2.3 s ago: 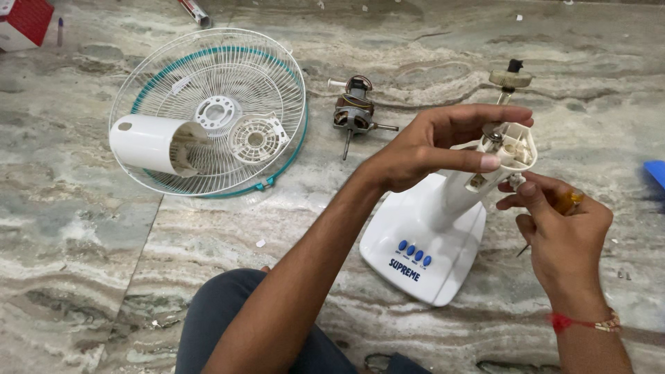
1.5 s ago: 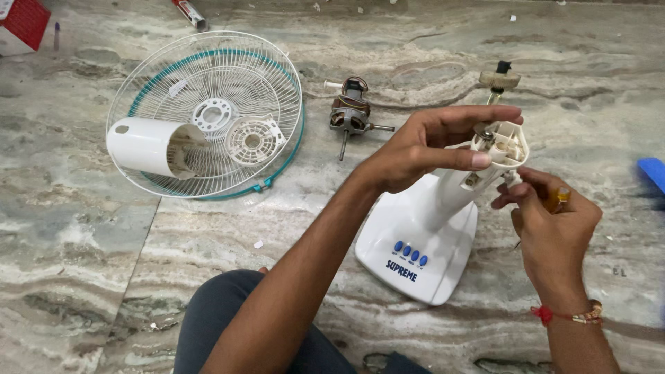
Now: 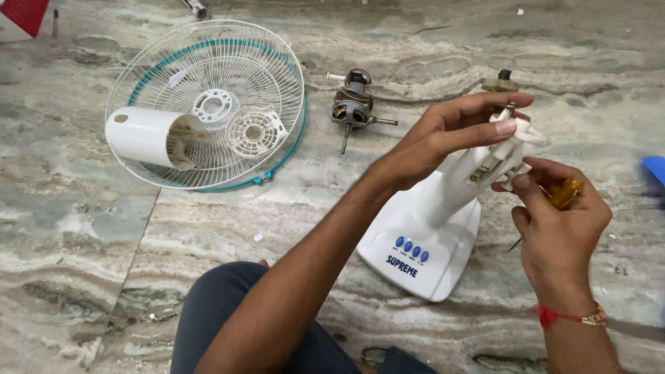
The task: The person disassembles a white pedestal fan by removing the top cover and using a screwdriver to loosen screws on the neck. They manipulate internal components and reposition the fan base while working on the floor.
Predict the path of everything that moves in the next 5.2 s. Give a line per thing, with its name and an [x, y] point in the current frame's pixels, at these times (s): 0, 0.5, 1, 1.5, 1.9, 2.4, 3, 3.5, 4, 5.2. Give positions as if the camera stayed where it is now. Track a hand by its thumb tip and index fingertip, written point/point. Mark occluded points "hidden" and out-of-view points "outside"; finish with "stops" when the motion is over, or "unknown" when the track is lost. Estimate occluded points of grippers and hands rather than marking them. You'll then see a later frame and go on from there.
white fan base with neck: [439, 206] [441, 205] [446, 207] [453, 210] [452, 204] [441, 199] [456, 199] [460, 205] [447, 201] [449, 204]
yellow-handled screwdriver: [553, 205] [552, 207] [556, 208] [556, 208] [549, 207] [534, 210] [563, 208] [572, 205] [567, 208] [559, 214]
left hand: [502, 131]/[524, 102] [506, 106]/[509, 122] [498, 101]/[502, 124] [500, 101]/[502, 126] [502, 96]/[510, 128] [504, 103]/[512, 131] [522, 104]/[534, 116] [521, 109]/[534, 107] [524, 136]/[534, 100] [518, 131]/[528, 99]
right hand: [520, 176]/[525, 161] [516, 176]/[523, 164] [517, 175]/[525, 162] [515, 179]/[527, 164] [501, 180]/[516, 170] [486, 187]/[505, 181] [519, 185]/[537, 179] [536, 179]/[537, 170] [543, 175]/[535, 179] [550, 168]/[535, 177]

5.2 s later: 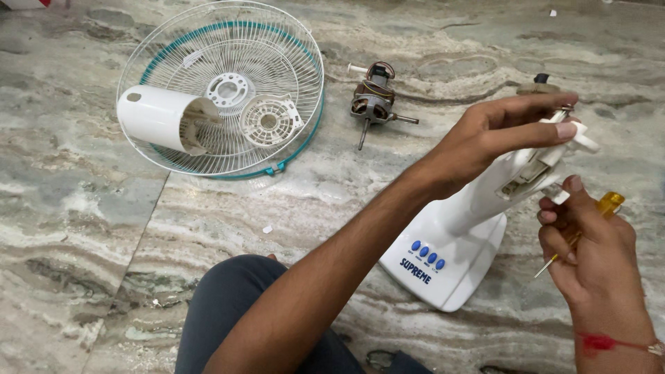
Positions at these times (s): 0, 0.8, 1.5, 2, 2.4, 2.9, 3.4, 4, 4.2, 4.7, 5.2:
yellow-handled screwdriver: [586, 228] [586, 220] [601, 225] [608, 219] [579, 220] [582, 228] [600, 228] [589, 226] [583, 224] [583, 216] [588, 228]
left hand: [557, 139]/[565, 106] [518, 168]/[565, 103] [528, 163]/[566, 105] [517, 185]/[581, 115] [512, 180]/[574, 112] [511, 182]/[574, 112] [509, 186]/[573, 117] [525, 170]/[570, 109] [524, 169]/[568, 109] [523, 166]/[567, 108] [531, 164]/[571, 107]
right hand: [581, 179]/[562, 188] [571, 179]/[548, 193] [546, 197]/[566, 181] [574, 184]/[565, 186] [577, 172]/[561, 184] [576, 181]/[549, 201] [596, 190]/[582, 191] [575, 183]/[571, 178] [559, 195]/[568, 174] [559, 194]/[545, 198] [546, 206]/[576, 179]

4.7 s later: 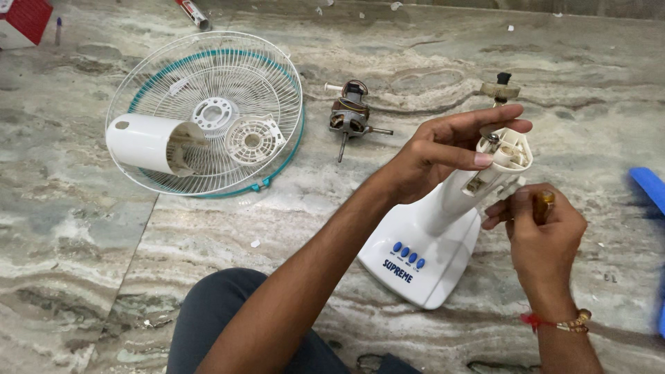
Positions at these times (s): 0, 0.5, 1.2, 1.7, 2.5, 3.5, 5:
left hand: [478, 168]/[513, 113] [485, 165]/[516, 111] [491, 150]/[512, 107] [479, 168]/[516, 112] [471, 171]/[508, 115] [464, 183]/[512, 117] [469, 183]/[515, 116]
right hand: [518, 192]/[507, 196] [505, 203]/[528, 176] [496, 198]/[518, 171] [530, 176]/[503, 192] [514, 190]/[501, 196] [509, 195]/[528, 174] [525, 183]/[520, 187]

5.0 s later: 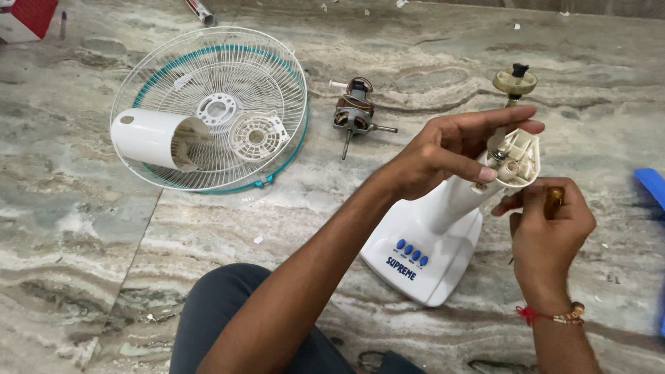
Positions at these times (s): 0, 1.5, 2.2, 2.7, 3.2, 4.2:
yellow-handled screwdriver: [550, 207] [543, 216] [542, 225] [546, 216] [542, 209] [542, 206]
left hand: [475, 182]/[522, 115] [473, 190]/[522, 119] [477, 190]/[524, 120] [477, 185]/[518, 115] [482, 184]/[520, 111] [496, 187]/[521, 122]
right hand: [531, 182]/[526, 187] [522, 190]/[527, 184] [534, 173]/[510, 188] [508, 190]/[526, 172] [521, 185]/[517, 177] [522, 186]/[523, 179]

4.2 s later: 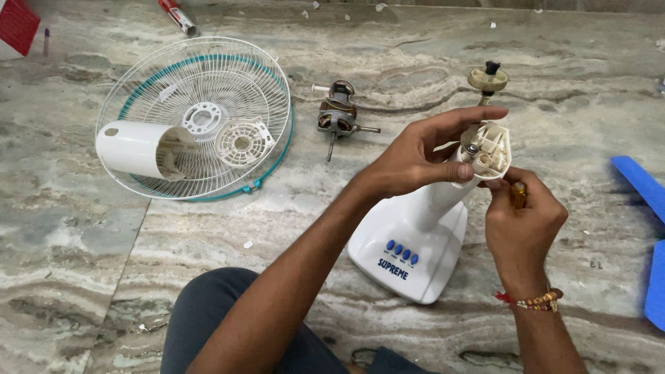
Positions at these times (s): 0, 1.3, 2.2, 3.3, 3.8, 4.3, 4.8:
yellow-handled screwdriver: [517, 197] [530, 175] [531, 192] [529, 204] [526, 200] [523, 207] [527, 200]
left hand: [469, 181]/[491, 117] [488, 142]/[500, 101] [486, 144]/[485, 84] [487, 149]/[472, 120] [488, 146]/[479, 108] [485, 137]/[474, 106] [482, 134]/[480, 99]
right hand: [498, 179]/[499, 173] [507, 157]/[500, 173] [511, 162]/[506, 161] [512, 176]/[511, 171] [520, 162]/[510, 162] [515, 161]/[508, 165] [507, 168]/[507, 159]

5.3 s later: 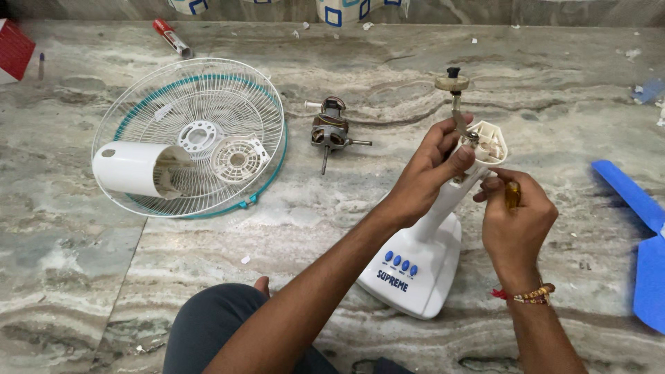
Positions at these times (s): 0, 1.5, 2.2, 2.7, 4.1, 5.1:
white fan base with neck: [426, 222] [418, 231] [421, 231] [442, 234] [430, 230] [423, 230]
yellow-handled screwdriver: [511, 197] [470, 212] [481, 205] [491, 204] [481, 205] [481, 206]
left hand: [467, 150]/[470, 118] [450, 127]/[463, 121] [445, 132]/[452, 128] [442, 146]/[448, 132] [462, 166]/[445, 124] [464, 167]/[446, 128]
right hand: [494, 178]/[489, 172] [429, 202]/[453, 169] [439, 196]/[453, 169] [456, 194]/[470, 170] [441, 190]/[464, 168] [443, 189]/[463, 167]

